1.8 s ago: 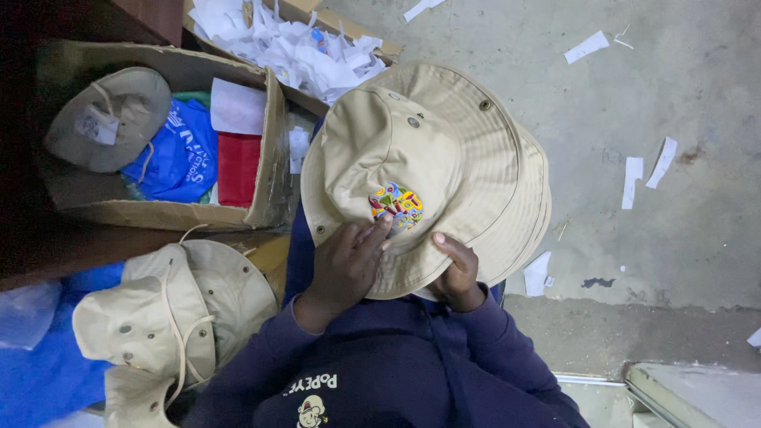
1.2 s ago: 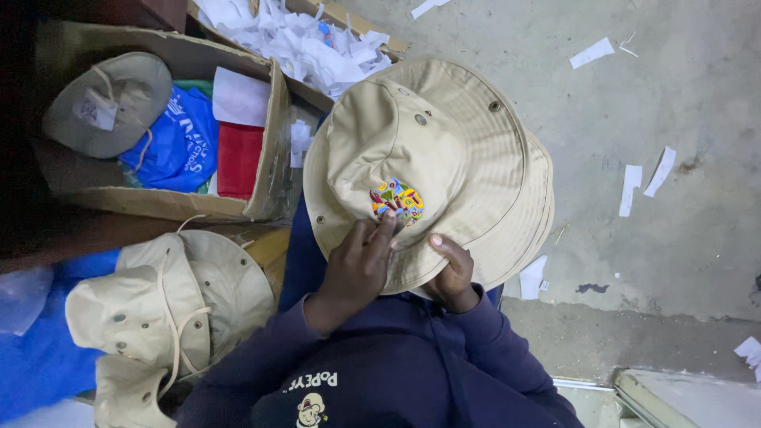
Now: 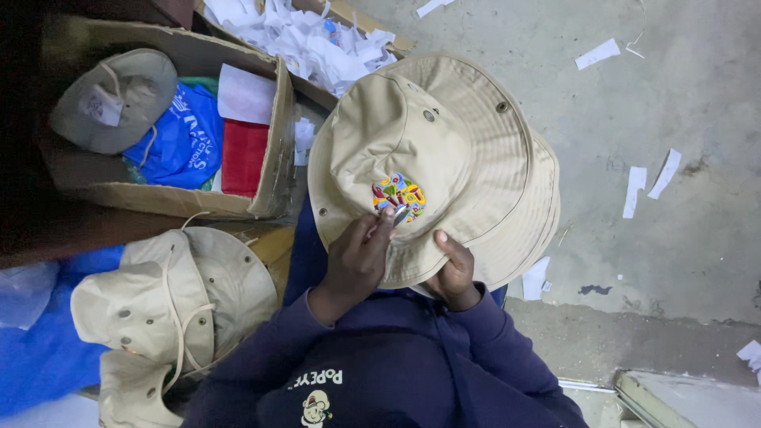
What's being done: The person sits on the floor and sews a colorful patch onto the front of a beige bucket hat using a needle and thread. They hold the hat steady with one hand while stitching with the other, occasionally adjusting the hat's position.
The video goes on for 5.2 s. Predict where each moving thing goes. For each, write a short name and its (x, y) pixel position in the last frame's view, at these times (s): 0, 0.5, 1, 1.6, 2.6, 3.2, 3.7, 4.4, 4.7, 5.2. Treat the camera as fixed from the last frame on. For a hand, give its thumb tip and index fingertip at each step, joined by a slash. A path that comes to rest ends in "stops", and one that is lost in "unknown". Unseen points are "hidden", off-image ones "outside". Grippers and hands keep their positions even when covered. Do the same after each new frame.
right hand: (433, 242)/(418, 210) (439, 240)/(419, 221) (435, 244)/(425, 210) (432, 248)/(427, 211) (441, 244)/(433, 215) (432, 241)/(430, 204) stops

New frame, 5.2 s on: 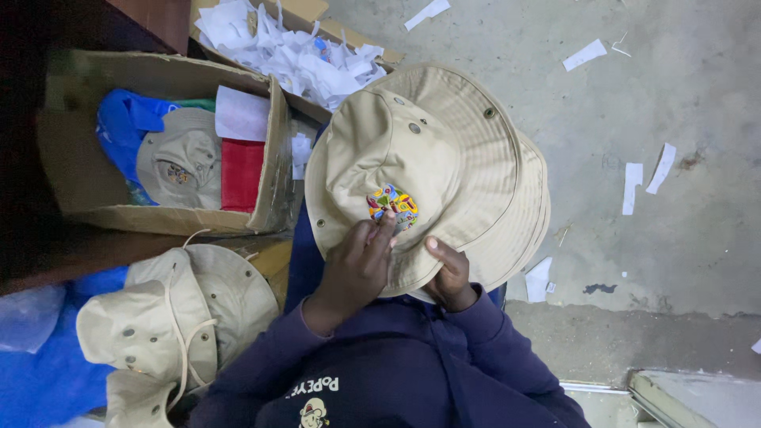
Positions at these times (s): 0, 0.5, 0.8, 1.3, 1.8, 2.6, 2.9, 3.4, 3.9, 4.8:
beige bucket hat with colorful patch: (409, 177) (411, 178) (410, 176) (409, 177) (411, 175) (407, 188) (401, 193) stops
small pink-handled thread snips: (391, 227) (394, 225) (391, 220) (392, 224) (387, 219) (385, 238) (388, 228) (393, 229) (389, 222) (382, 214)
left hand: (393, 246)/(395, 221) (394, 242)/(399, 221) (386, 239)/(396, 219) (389, 241)/(398, 226) (384, 236)/(389, 215) (378, 249)/(390, 230) (377, 244)/(398, 226) (374, 241)/(400, 228) (377, 237)/(395, 222) (366, 230)/(389, 219)
right hand: (418, 253)/(417, 213) (421, 247)/(407, 217) (417, 248)/(400, 221) (423, 244)/(402, 222) (423, 242)/(403, 220) (440, 260)/(433, 226) (451, 265)/(452, 242) (434, 260)/(438, 240) (420, 250)/(426, 223) (413, 247)/(425, 226)

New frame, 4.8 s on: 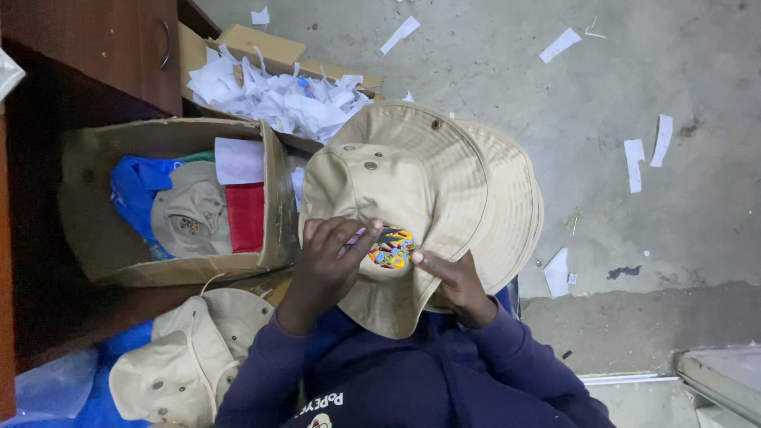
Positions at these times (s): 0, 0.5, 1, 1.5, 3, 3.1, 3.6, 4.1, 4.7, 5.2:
small pink-handled thread snips: (375, 234) (373, 238) (360, 244) (372, 239) (373, 240) (374, 242) (373, 240) (378, 241) (373, 239) (367, 256)
left hand: (362, 252)/(381, 238) (365, 255)/(384, 242) (354, 263)/(368, 245) (364, 257)/(380, 238) (370, 252)/(378, 234) (368, 255)/(376, 237) (363, 258)/(378, 238) (365, 259)/(387, 241) (358, 258)/(378, 241) (365, 278)/(368, 254)
right hand: (412, 261)/(421, 239) (407, 271)/(413, 245) (440, 271)/(441, 259) (465, 260)/(454, 253) (462, 266)/(457, 250) (462, 265)/(456, 250) (465, 266)/(459, 250) (453, 269)/(449, 265) (456, 272)/(451, 256) (453, 266)/(431, 254)

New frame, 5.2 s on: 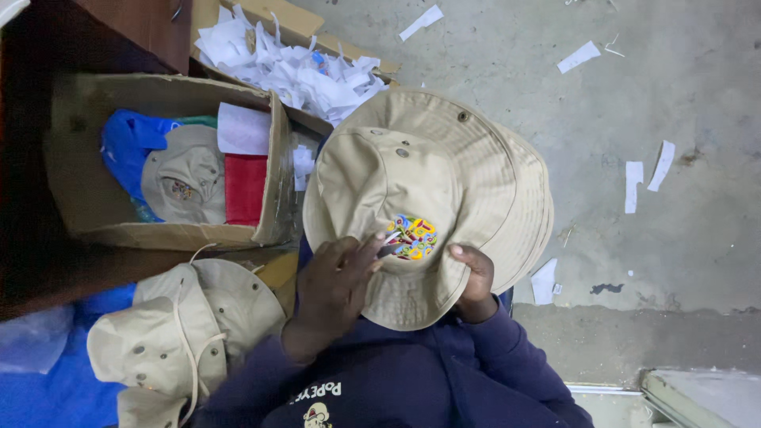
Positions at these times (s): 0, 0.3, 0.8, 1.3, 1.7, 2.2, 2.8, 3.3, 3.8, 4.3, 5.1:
left hand: (376, 266)/(383, 243) (385, 267)/(391, 242) (385, 267)/(387, 242) (388, 259)/(387, 244) (384, 260)/(390, 243) (384, 265)/(389, 243) (382, 267)/(390, 243) (379, 268)/(392, 245) (388, 267)/(389, 241) (384, 268)/(382, 239) (378, 261)/(367, 233)
right hand: (456, 264)/(435, 250) (451, 258)/(420, 236) (451, 263)/(426, 242) (450, 261)/(422, 241) (451, 263)/(426, 244) (453, 266)/(425, 243) (458, 267)/(433, 243) (456, 270)/(432, 249) (450, 267)/(423, 248) (453, 268)/(426, 245) (442, 267)/(416, 242)

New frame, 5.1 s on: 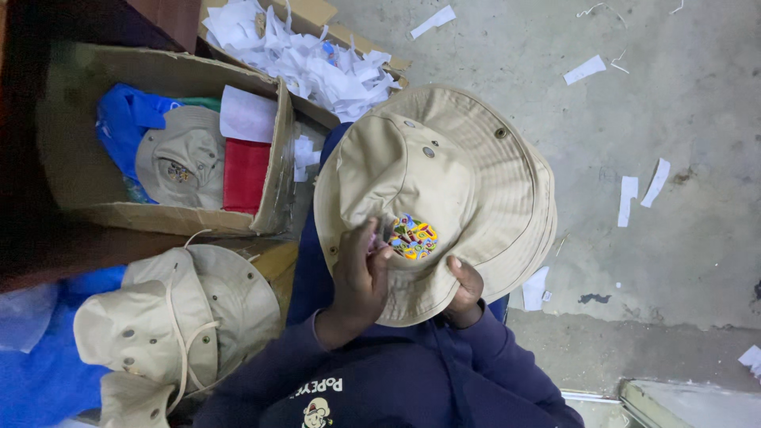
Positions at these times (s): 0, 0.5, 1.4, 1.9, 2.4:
beige bucket hat with colorful patch: (423, 202) (430, 200) (434, 191) stops
small pink-handled thread snips: (382, 238) (406, 244) (405, 219) (401, 224) (409, 290)
left hand: (385, 256)/(375, 226) (409, 231)/(410, 231) (406, 242)/(407, 212) (407, 238)/(412, 218) (419, 298)/(436, 258)
right hand: (446, 266)/(421, 240) (431, 285)/(422, 289) (450, 257)/(423, 234) (452, 250)/(426, 232) (469, 247)/(428, 240)

